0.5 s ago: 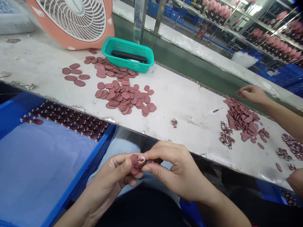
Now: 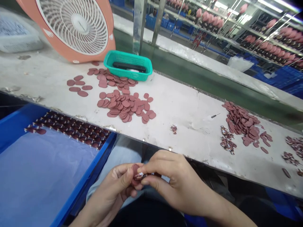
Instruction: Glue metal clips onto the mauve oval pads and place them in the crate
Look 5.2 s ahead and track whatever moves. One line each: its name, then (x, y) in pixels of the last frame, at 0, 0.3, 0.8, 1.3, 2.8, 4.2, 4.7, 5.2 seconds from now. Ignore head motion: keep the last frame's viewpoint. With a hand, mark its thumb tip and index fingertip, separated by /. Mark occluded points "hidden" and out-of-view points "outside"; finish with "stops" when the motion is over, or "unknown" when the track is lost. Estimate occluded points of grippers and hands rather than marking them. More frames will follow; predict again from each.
mauve oval pad: (136, 173) (136, 173) (135, 172) (136, 172) (121, 159) (44, 136) (48, 134) (48, 134)
metal clip: (140, 176) (140, 173) (139, 174) (139, 175) (123, 159) (38, 135) (44, 133) (44, 133)
right hand: (141, 180)/(135, 179) (138, 178)/(135, 176) (141, 176)/(136, 176) (143, 177)/(137, 179) (124, 161)/(118, 156) unknown

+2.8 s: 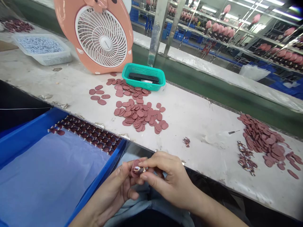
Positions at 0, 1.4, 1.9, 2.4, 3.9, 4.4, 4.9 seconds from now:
translucent glue bottle: (216, 139) (216, 139) (216, 139) (216, 139) (216, 139) (217, 135) (208, 169)
mauve oval pad: (136, 168) (64, 136) (67, 134) stops
metal clip: (139, 170) (59, 135) (64, 133) stops
mauve oval pad: hidden hidden hidden hidden (161, 188) (152, 173) (143, 167)
metal clip: hidden hidden hidden (175, 82) (173, 107) stops
left hand: (130, 161)/(143, 163) (67, 134)/(63, 134) unknown

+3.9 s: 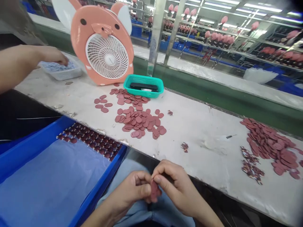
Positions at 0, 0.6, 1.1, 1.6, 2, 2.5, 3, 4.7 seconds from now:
translucent glue bottle: (216, 144) (214, 139) (200, 173) (190, 200) (186, 199) (189, 199) (191, 200) (217, 145)
mauve oval pad: (154, 190) (147, 176) (137, 169) (139, 175) (139, 176) (138, 176) (138, 176) hidden
left hand: (151, 187)/(155, 190) (147, 170)/(150, 169) (136, 165)/(138, 159) (139, 175)/(141, 165) stops
right hand: (154, 175)/(153, 184) (207, 142)/(214, 139) (199, 175)/(191, 161) (186, 220)/(176, 177) (186, 216)/(179, 180) (196, 213)/(183, 178) (196, 210)/(183, 180) (198, 152)/(190, 147)

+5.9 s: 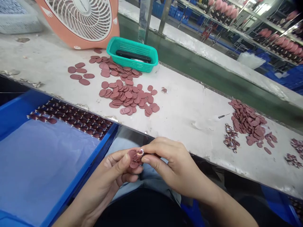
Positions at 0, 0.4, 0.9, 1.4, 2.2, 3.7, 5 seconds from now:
mauve oval pad: (134, 158) (134, 160) (133, 159) (133, 158) (126, 161) (116, 154) (47, 126)
metal clip: (140, 154) (138, 159) (136, 162) (135, 161) (130, 163) (117, 153) (41, 126)
left hand: (135, 154)/(139, 159) (135, 157)/(141, 159) (135, 156)/(139, 159) (137, 156)/(140, 155) (133, 158)/(136, 156) (117, 148)/(126, 152) (52, 126)/(49, 127)
right hand: (142, 158)/(136, 156) (144, 162)/(136, 158) (140, 165)/(133, 160) (139, 164)/(133, 162) (135, 164)/(128, 163) (124, 158)/(118, 150) (122, 149)/(117, 147)

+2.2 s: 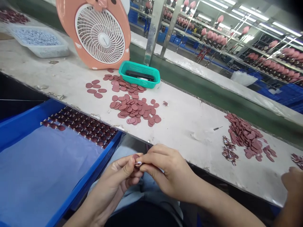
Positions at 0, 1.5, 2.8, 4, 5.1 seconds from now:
mauve oval pad: (136, 161) (127, 159) (61, 133) hidden (69, 129)
metal clip: (139, 164) (128, 157) (55, 133) hidden (65, 127)
metal clip: hidden hidden hidden (171, 77) (168, 84)
left hand: (141, 160)/(142, 160) (126, 153)/(132, 157) (63, 132)/(59, 133) (105, 130)/(102, 116) (128, 131)/(130, 131)
right hand: (142, 166)/(136, 165) (132, 162)/(127, 154) (128, 155)/(124, 153) (172, 75)/(175, 73) (165, 86)/(168, 84)

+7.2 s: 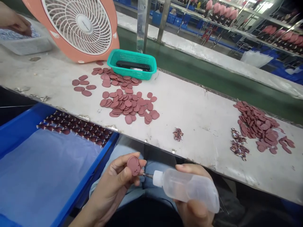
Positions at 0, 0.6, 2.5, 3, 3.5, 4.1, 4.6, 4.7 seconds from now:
translucent glue bottle: (188, 187) (183, 189) (212, 105) (206, 116) stops
mauve oval pad: (134, 166) (134, 166) hidden hidden (127, 164) (135, 171) stops
metal clip: (177, 137) (177, 137) (177, 137) (177, 137) (177, 134) (142, 167) (139, 171) (139, 171)
right hand: (198, 204)/(182, 168) (189, 203)/(176, 168) (202, 107)/(200, 104) (197, 129)/(195, 127) (177, 137)/(178, 136) (142, 174)/(141, 167) (140, 176)/(137, 172) (141, 175)/(137, 172)

